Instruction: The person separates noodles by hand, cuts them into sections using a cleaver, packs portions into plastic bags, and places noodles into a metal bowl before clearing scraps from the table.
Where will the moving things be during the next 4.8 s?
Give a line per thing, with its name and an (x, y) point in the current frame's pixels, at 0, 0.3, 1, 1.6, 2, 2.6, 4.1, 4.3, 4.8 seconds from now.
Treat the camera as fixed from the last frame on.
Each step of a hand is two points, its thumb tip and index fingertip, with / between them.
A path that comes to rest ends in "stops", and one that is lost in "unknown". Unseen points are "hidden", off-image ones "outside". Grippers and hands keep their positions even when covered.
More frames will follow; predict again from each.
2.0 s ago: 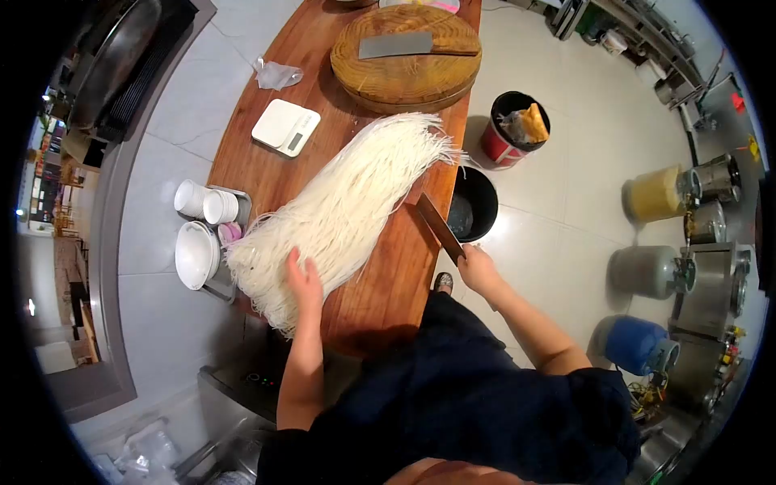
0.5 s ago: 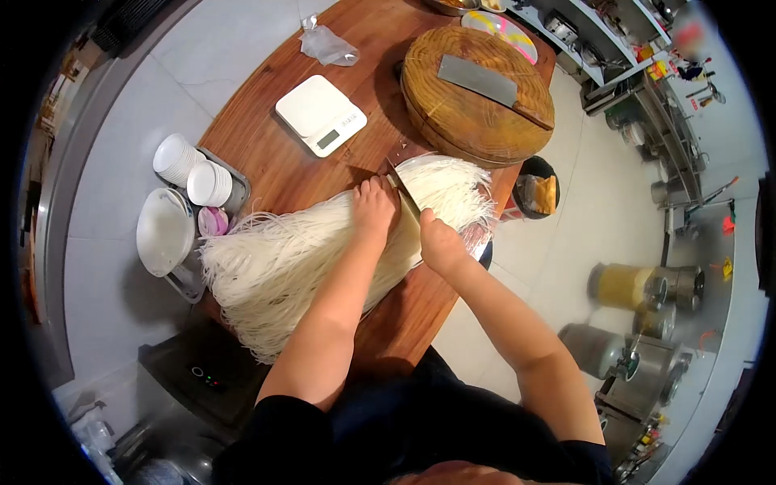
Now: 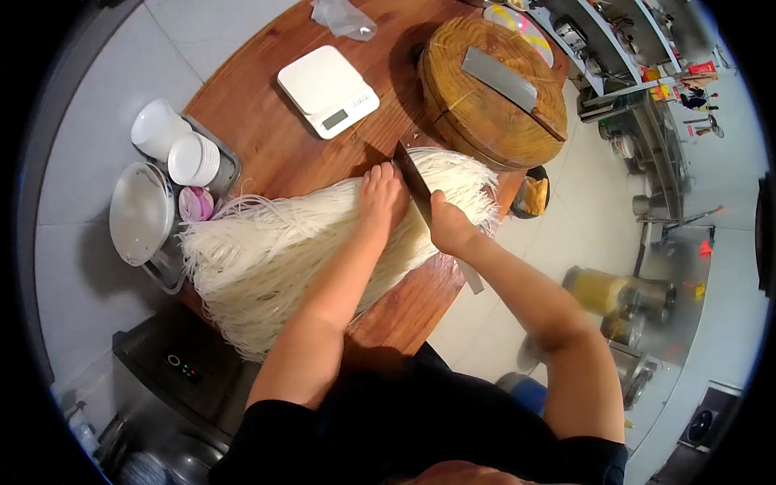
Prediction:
cleaver with silver handle: (413, 182) (400, 169) (436, 225) (432, 230) (424, 215) (431, 245) (342, 226) (337, 219) (333, 212)
left hand: (392, 182)/(391, 182) (394, 180)/(392, 183) (429, 258)/(414, 224) (421, 257)/(413, 226) (412, 254)/(408, 225) (417, 258)/(410, 228) (332, 210)/(319, 194) (332, 208)/(318, 190) (318, 218)/(319, 199)
right hand: (442, 221)/(439, 209) (422, 216)/(423, 202) (461, 262)/(461, 249) (450, 273)/(452, 261) (437, 262)/(441, 251) (440, 291)/(444, 283) (364, 279)/(365, 263) (362, 275)/(364, 262) (359, 263)/(359, 244)

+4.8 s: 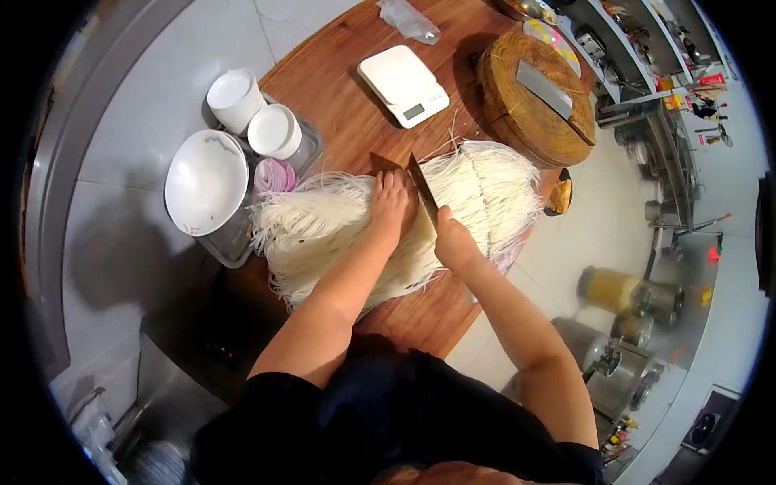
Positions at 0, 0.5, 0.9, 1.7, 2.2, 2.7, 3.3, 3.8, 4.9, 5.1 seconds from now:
cleaver with silver handle: (423, 190) (418, 181) (421, 184) (429, 216) (444, 261) (439, 259) (424, 341) (410, 287) (341, 206) (342, 200)
left hand: (400, 197)/(400, 180) (405, 184)/(402, 182) (403, 194)/(399, 177) (416, 243)/(415, 220) (424, 290)/(427, 256) (419, 280)/(424, 256) (348, 176)/(334, 155) (334, 201)/(327, 192) (327, 202)/(327, 200) (327, 204)/(326, 203)
right hand: (444, 235)/(445, 219) (435, 223)/(436, 211) (440, 221)/(444, 207) (438, 258)/(439, 251) (461, 294)/(463, 281) (443, 298)/(448, 291) (442, 372)/(443, 364) (422, 332)/(429, 323) (363, 250)/(364, 233) (363, 241)/(364, 228)

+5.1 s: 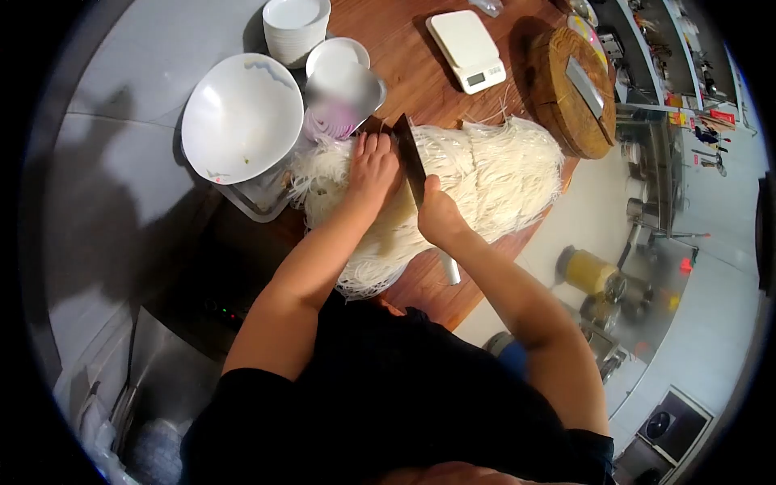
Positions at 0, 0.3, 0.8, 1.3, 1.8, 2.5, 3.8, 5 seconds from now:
cleaver with silver handle: (411, 158) (404, 145) (421, 201) (416, 183) (428, 238) (425, 252) (422, 344) (351, 448)
left hand: (388, 158)/(385, 157) (392, 151)/(388, 152) (407, 211)/(403, 183) (397, 209)/(394, 185) (414, 285)/(414, 251) (403, 266)/(408, 242) (388, 397)/(380, 392) (367, 465)/(361, 467)
right hand: (430, 204)/(431, 190) (416, 197)/(420, 184) (439, 240)/(442, 224) (420, 230)/(427, 219) (443, 277)/(449, 264) (433, 292)/(438, 282) (459, 358)/(449, 352) (391, 410)/(379, 410)

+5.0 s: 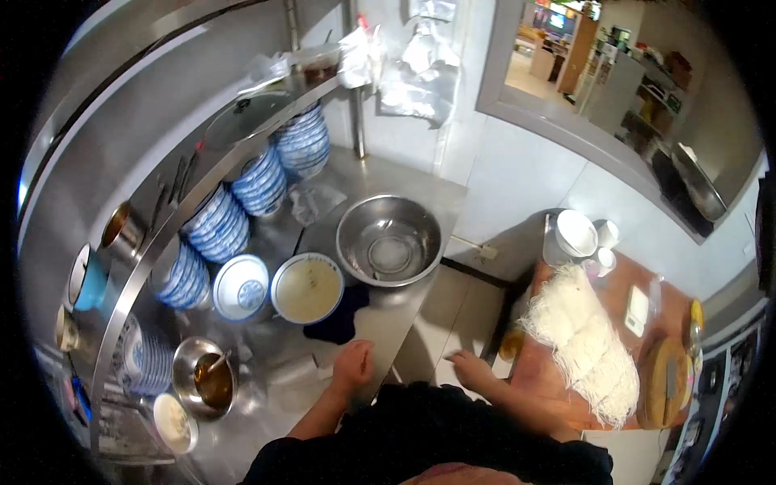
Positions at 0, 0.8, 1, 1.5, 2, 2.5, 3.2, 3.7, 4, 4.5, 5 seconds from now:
few loose white noodle strands: hidden hidden hidden hidden (449, 427) (449, 427) (449, 427) (454, 470) outside (498, 466) (570, 407)
left hand: (368, 354)/(371, 343) (510, 423)/(514, 422) (522, 453)/(524, 452) (558, 470)/(555, 470) (551, 480)/(543, 479) (478, 463)/(474, 460) (450, 440)/(449, 437) (460, 471)/(455, 469) outside (500, 452)/(497, 455) (556, 414)/(552, 417)
right hand: (456, 368)/(446, 359) outside outside outside outside outside outside outside outside outside (623, 417)/(614, 424)

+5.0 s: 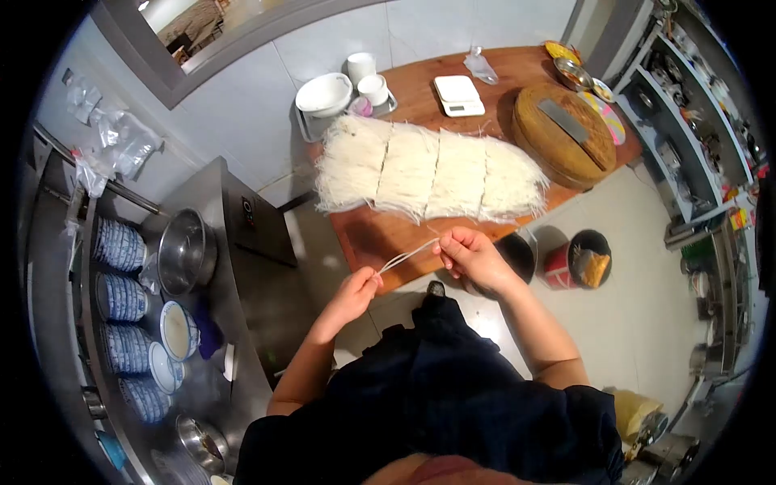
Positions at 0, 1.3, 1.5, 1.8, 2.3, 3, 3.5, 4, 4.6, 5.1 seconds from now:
few loose white noodle strands: (406, 256) (426, 197) (422, 203) (398, 207) (392, 197) (424, 210) hidden hidden hidden hidden
left hand: (374, 279)/(376, 285) (421, 182)/(424, 190) (403, 181)/(404, 187) (368, 186)/(371, 198) (361, 197)/(365, 205) (414, 201)/(417, 212) (433, 173)/(439, 157) (609, 327)/(615, 319) (682, 316)/(682, 315) (708, 318)/(708, 316)
right hand: (442, 237)/(436, 253) (426, 184)/(416, 173) (413, 182)/(409, 186) (399, 193)/(400, 202) (384, 188)/(393, 200) (430, 177)/(423, 183) (536, 278)/(530, 275) (629, 383)/(619, 385) (623, 420)/(618, 424) (662, 400)/(659, 402)

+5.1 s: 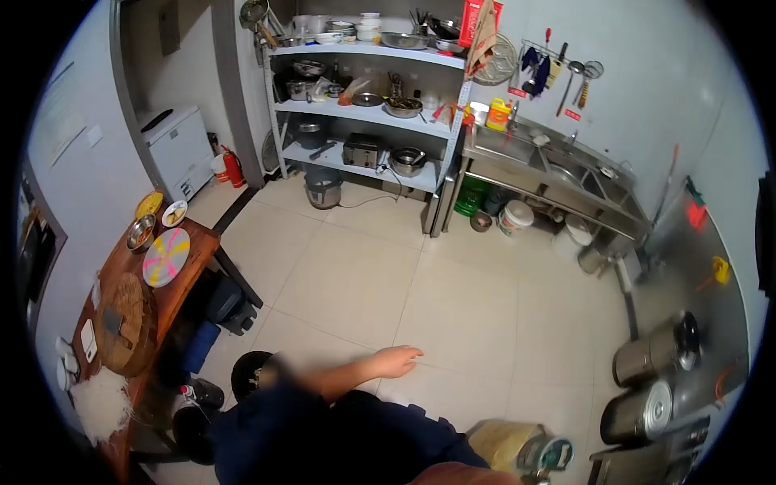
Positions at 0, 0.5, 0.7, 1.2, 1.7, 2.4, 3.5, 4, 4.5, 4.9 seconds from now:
clear plastic bag: hidden hidden hidden hidden hidden hidden (420, 107) (420, 124) (444, 170) (448, 211)
left hand: (415, 365)/(422, 355) (451, 269)/(450, 266) (494, 242)/(496, 238) (532, 208)/(530, 207) (540, 183)/(535, 186) (484, 200)/(484, 204) (431, 158)/(432, 162) (423, 136)/(416, 139) (453, 178)/(442, 182) (473, 250)/(460, 252)
right hand: (482, 466)/(485, 466) (513, 321)/(511, 324) (537, 335)/(535, 340) (579, 310)/(577, 314) (570, 209)/(567, 210) (480, 154)/(473, 152) (423, 103)/(421, 103) (423, 108)/(417, 105) (453, 145)/(441, 131) (408, 176)/(410, 179)

